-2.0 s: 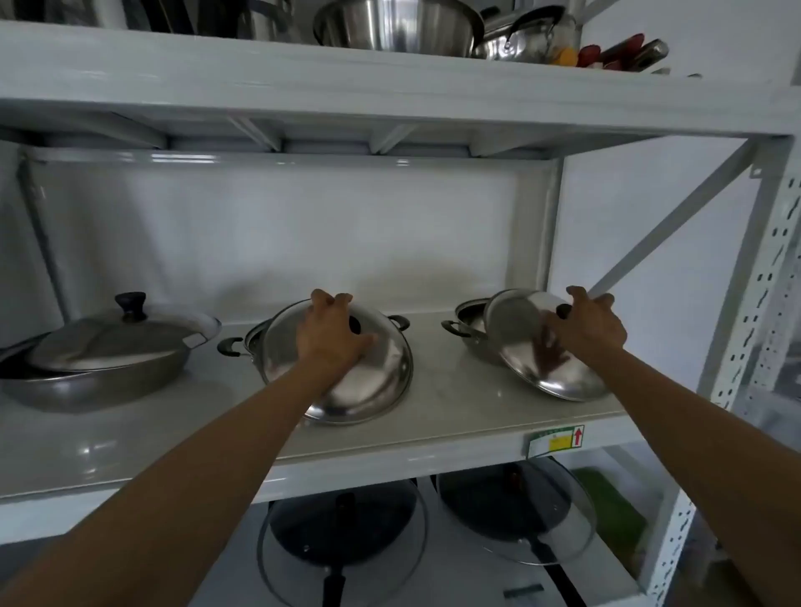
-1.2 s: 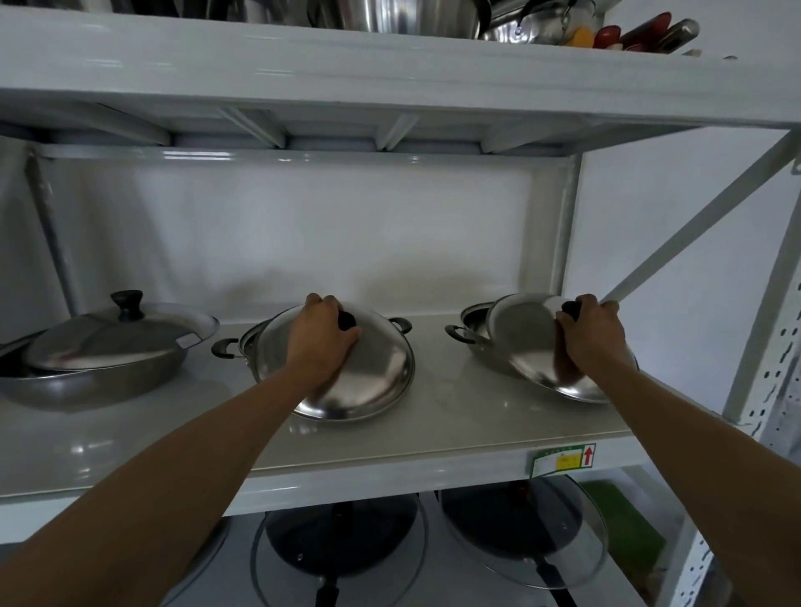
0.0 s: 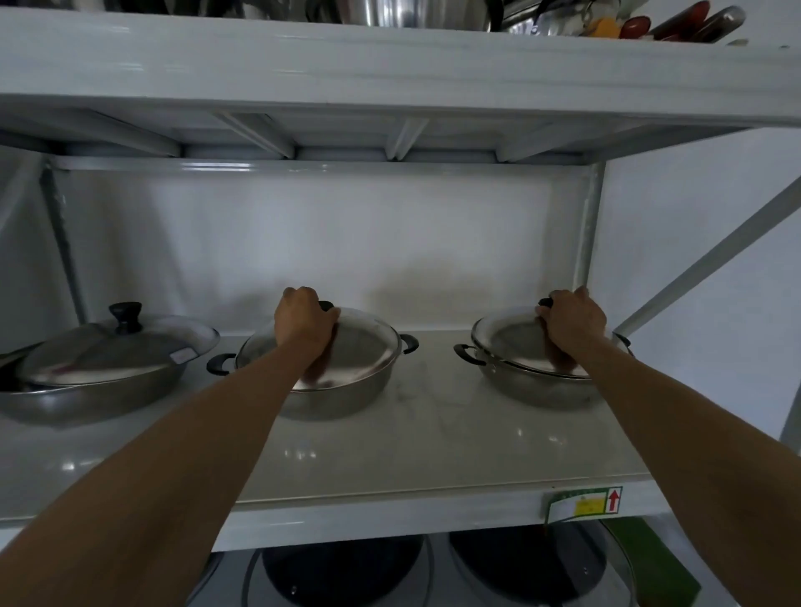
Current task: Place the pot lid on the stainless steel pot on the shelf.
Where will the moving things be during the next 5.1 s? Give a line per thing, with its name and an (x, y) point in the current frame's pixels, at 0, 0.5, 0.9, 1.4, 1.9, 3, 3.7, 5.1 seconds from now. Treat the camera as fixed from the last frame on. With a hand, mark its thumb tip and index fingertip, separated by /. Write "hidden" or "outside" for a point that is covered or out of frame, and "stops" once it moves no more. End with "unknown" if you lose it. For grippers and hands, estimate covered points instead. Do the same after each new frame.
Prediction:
stainless steel lid with black knob: (544, 342) (548, 345) (546, 345) (545, 345) (547, 346) (521, 333) stops
stainless steel lid with black knob and sticker: (119, 348) (119, 348) (119, 348) (119, 348) (119, 348) (119, 348) (119, 348) (95, 353)
left hand: (336, 307)/(318, 319) (329, 313)/(311, 324) (331, 313)/(315, 323) (329, 316)/(311, 324) (332, 315)/(314, 323) (271, 308)/(275, 311) outside outside
right hand: (543, 304)/(557, 309) (545, 308)/(560, 314) (543, 309)/(557, 315) (542, 310)/(556, 317) (542, 310)/(560, 317) (340, 287)/(360, 299) (139, 315)/(168, 324) (79, 315)/(95, 320)

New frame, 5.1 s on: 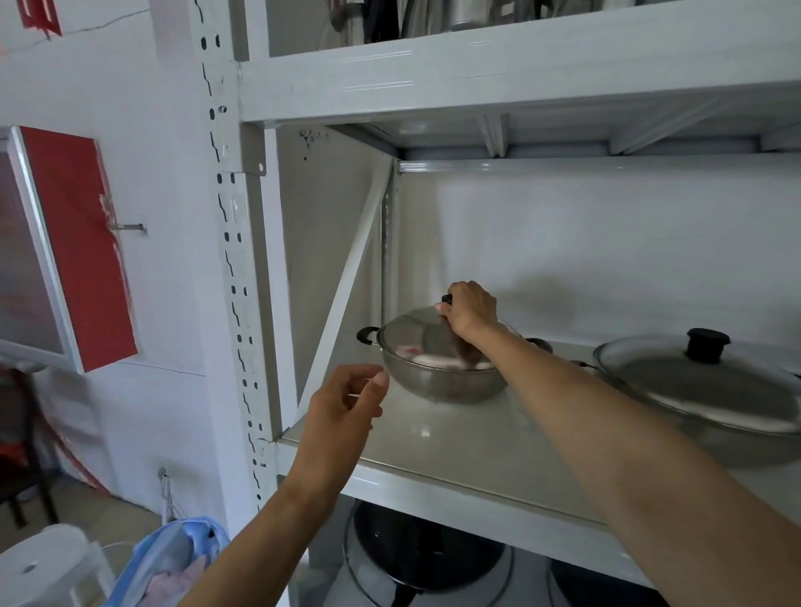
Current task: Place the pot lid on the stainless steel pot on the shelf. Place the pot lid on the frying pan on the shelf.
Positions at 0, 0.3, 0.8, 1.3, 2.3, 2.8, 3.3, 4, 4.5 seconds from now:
glass wok lid with black handle: (428, 557) (428, 557) (428, 557) (428, 557) (428, 557) (428, 557) (428, 557) (418, 533) (421, 525)
glass wok lid with brown handle: (603, 588) (603, 588) (603, 588) (603, 588) (603, 588) (603, 588) (603, 588) outside outside
left hand: (378, 373)/(386, 372) (379, 379)/(386, 377) (385, 382)/(393, 381) (405, 381)/(410, 379) outside outside (464, 583)/outside (438, 533)/(439, 535) (437, 523)/(438, 521)
right hand: (443, 303)/(454, 309) (441, 304)/(455, 310) (440, 300)/(456, 291) (431, 310)/(445, 312) outside outside outside (649, 593)/(685, 585) (646, 579)/(675, 576)

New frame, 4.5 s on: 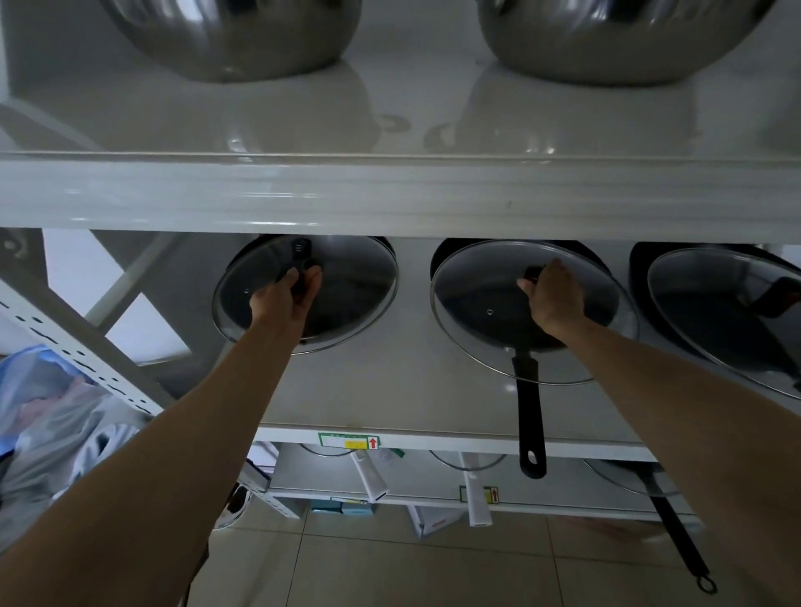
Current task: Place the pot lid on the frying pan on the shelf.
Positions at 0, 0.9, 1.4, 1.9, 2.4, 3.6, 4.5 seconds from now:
glass wok lid with black handle: (305, 290) (310, 281) (310, 278) (311, 274) (309, 276) (292, 276) (302, 272)
glass wok lid with brown handle: (534, 310) (529, 291) (528, 283) stops
right hand: (522, 278)/(549, 271) (518, 256)/(532, 269) (516, 253)/(543, 245) (516, 250)/(547, 238) (514, 254)/(541, 247) stops

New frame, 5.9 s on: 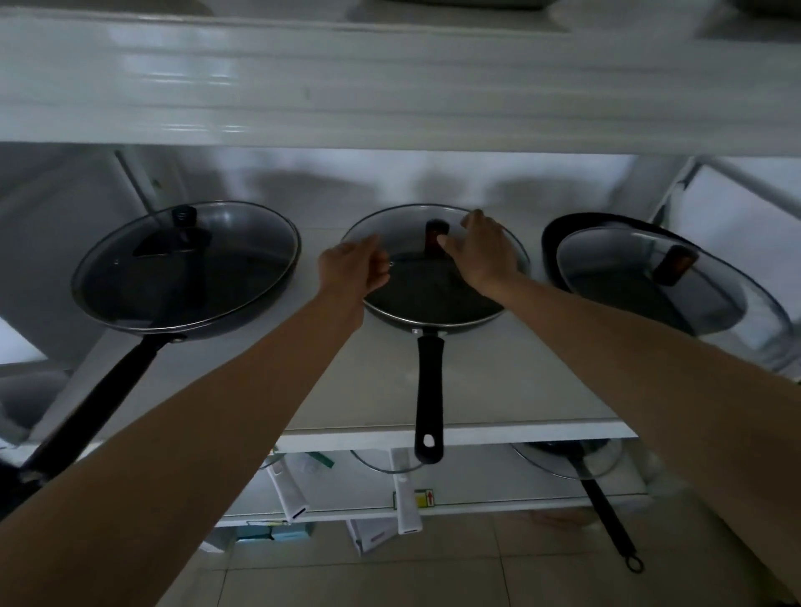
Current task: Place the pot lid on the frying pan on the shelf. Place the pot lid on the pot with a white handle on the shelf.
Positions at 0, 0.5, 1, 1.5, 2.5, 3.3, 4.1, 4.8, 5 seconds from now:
glass wok lid with brown handle: (673, 294) (673, 294) (667, 293) (662, 292) (641, 273) stops
left hand: (378, 237)/(381, 248) (539, 264)/(546, 275) (595, 284)/(600, 297) (595, 281)/(597, 293) (579, 268)/(577, 279) (577, 273)/(575, 285) (593, 360)/(598, 370) (523, 509)/(521, 515) (506, 494)/(503, 502)
right hand: (443, 232)/(468, 219) (610, 247)/(631, 239) (668, 265)/(699, 264) (665, 254)/(692, 259) (647, 238)/(679, 232) (644, 242)/(677, 235) (635, 325)/(641, 328) (585, 503)/(581, 504) (557, 483)/(557, 489)

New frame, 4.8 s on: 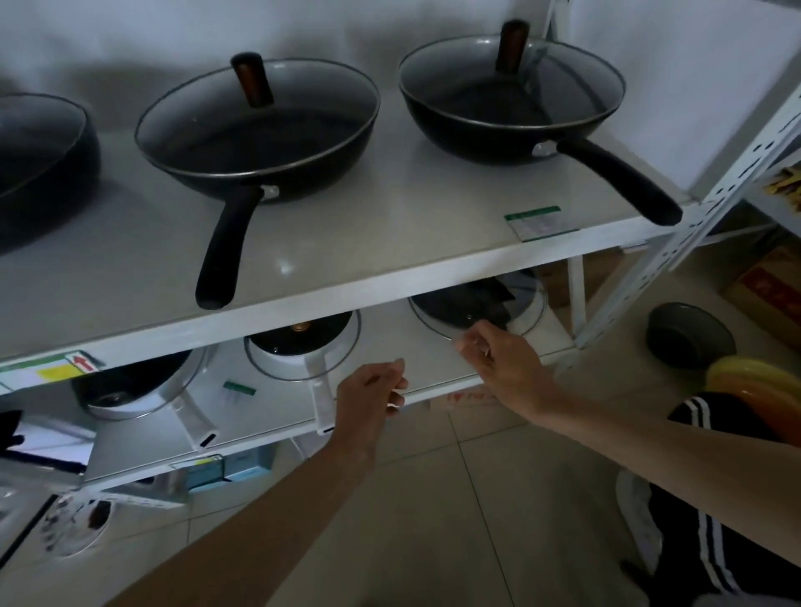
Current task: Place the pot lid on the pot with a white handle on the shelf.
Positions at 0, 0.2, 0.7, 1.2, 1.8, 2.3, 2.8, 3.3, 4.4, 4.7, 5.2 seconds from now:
glass lid with gold crown knob: (302, 343) (302, 343) (302, 343) (302, 343) (304, 338) (306, 334) (305, 323) (305, 314) stops
glass frying pan lid with black knob: (478, 304) (478, 304) (478, 304) (478, 304) (467, 304) (475, 298) (474, 286) (477, 276) (482, 271) (477, 264) (477, 264)
left hand: (403, 364)/(404, 372) (395, 359)/(396, 369) (382, 336)/(382, 348) (369, 317)/(364, 321) (309, 315)/(283, 311) (304, 311)/(298, 306) (300, 302)/(297, 296) (297, 293)/(297, 290) (289, 291)/(289, 290) (291, 284)/(279, 279) (322, 303)/(324, 305)
right hand: (457, 338)/(462, 345) (449, 337)/(456, 346) (438, 326)/(445, 338) (448, 294)/(465, 303) (476, 283)/(498, 272) (483, 282)/(506, 283) (480, 271)/(504, 269) (479, 266)/(502, 262) (478, 267)/(501, 262) (465, 268)/(487, 260) (407, 280)/(425, 274)

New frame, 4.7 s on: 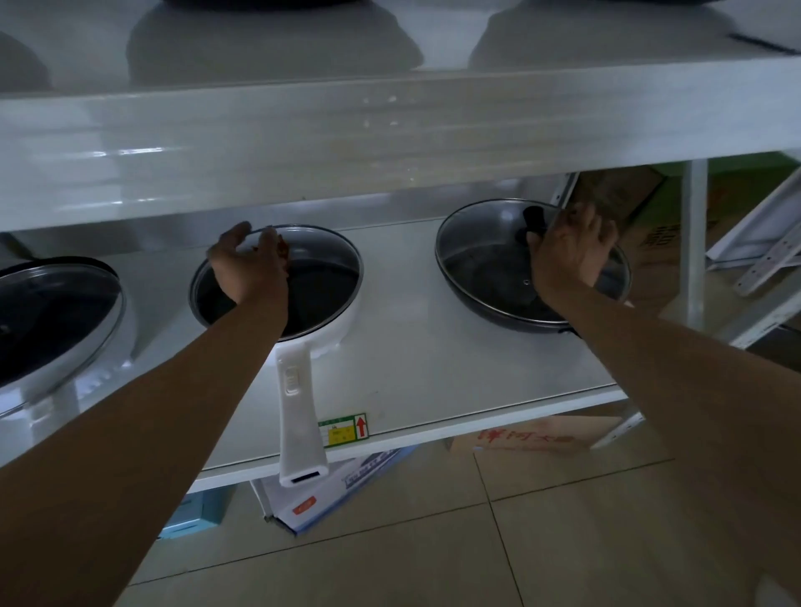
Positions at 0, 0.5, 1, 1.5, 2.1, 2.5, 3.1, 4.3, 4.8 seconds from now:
small glass lid with dark knob: (53, 338) (53, 338) (53, 338) (53, 338) (53, 338) (40, 335) (45, 325) (38, 316) (34, 317)
left hand: (266, 226)/(249, 221) (312, 255)/(316, 262) (240, 306)/(253, 309) outside outside outside outside outside outside
right hand: (537, 232)/(572, 222) (452, 235)/(479, 231) (311, 258)/(343, 261) (91, 305)/(139, 324) outside/(19, 322) outside/(22, 309) (2, 297)/(21, 280) outside/(7, 269) outside/(1, 271)

